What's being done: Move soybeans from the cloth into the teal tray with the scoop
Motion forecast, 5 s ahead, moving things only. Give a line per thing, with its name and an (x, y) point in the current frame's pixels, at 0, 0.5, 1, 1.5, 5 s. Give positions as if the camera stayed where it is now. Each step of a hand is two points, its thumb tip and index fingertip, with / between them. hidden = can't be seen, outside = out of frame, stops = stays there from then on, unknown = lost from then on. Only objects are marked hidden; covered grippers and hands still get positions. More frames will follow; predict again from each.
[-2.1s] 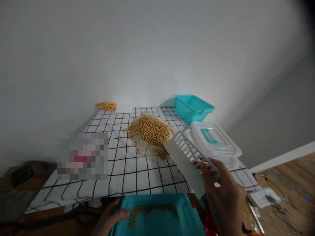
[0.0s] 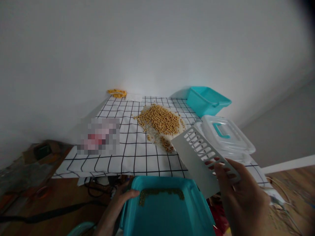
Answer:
white slotted plastic scoop: (204, 161) (205, 164) (201, 166) (199, 173) (204, 191)
teal plastic tray: (165, 210) (161, 208) (159, 208) (157, 207) hidden
small bunch of soybeans: (167, 145) (167, 146) (165, 150) (164, 148) (165, 169)
left hand: (138, 191)/(143, 184) (134, 188)/(138, 181) (132, 188)/(137, 183) (130, 189)/(135, 180) unknown
right hand: (216, 163)/(216, 163) (219, 167)/(217, 164) (216, 171)/(215, 167) (215, 176)/(214, 173) (230, 215)/(219, 202)

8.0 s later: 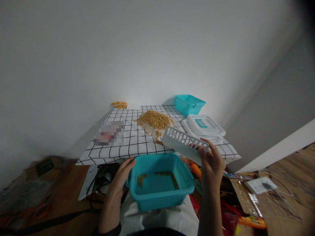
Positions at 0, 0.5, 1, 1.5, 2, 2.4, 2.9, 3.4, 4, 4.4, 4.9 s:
teal plastic tray: (160, 180) (162, 187) (163, 180) (164, 184) (160, 179) (159, 179) stops
left hand: (137, 160)/(137, 159) (139, 162)/(138, 161) (141, 161)/(142, 159) (141, 162)/(143, 161) (138, 160)/(139, 160) stops
right hand: (199, 147)/(199, 140) (201, 148)/(202, 142) (201, 148)/(202, 142) (204, 148)/(205, 142) (199, 148)/(200, 142) (199, 150)/(200, 143) (199, 150)/(201, 144) (197, 149)/(200, 143) (195, 149)/(197, 143) (195, 149)/(196, 143) (199, 148)/(204, 142)

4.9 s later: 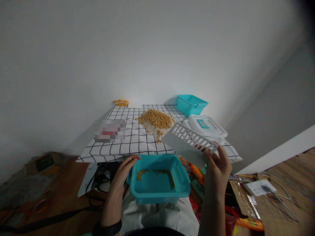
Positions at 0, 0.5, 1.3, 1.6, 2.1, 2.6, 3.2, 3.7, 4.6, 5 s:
white slotted plastic scoop: (190, 144) (185, 144) (181, 145) (181, 145) (182, 147) (184, 147) (183, 148) (182, 148) (186, 146) (180, 146)
small bunch of soybeans: (158, 140) (159, 141) (155, 144) stops
right hand: (204, 149)/(209, 143) (199, 146)/(201, 141) (195, 146)/(198, 141) (195, 147)/(198, 141) (197, 148)/(199, 142) (198, 148)/(201, 142) (198, 149)/(200, 142) (198, 149)/(200, 143) (201, 147)/(202, 142) (196, 147)/(197, 142)

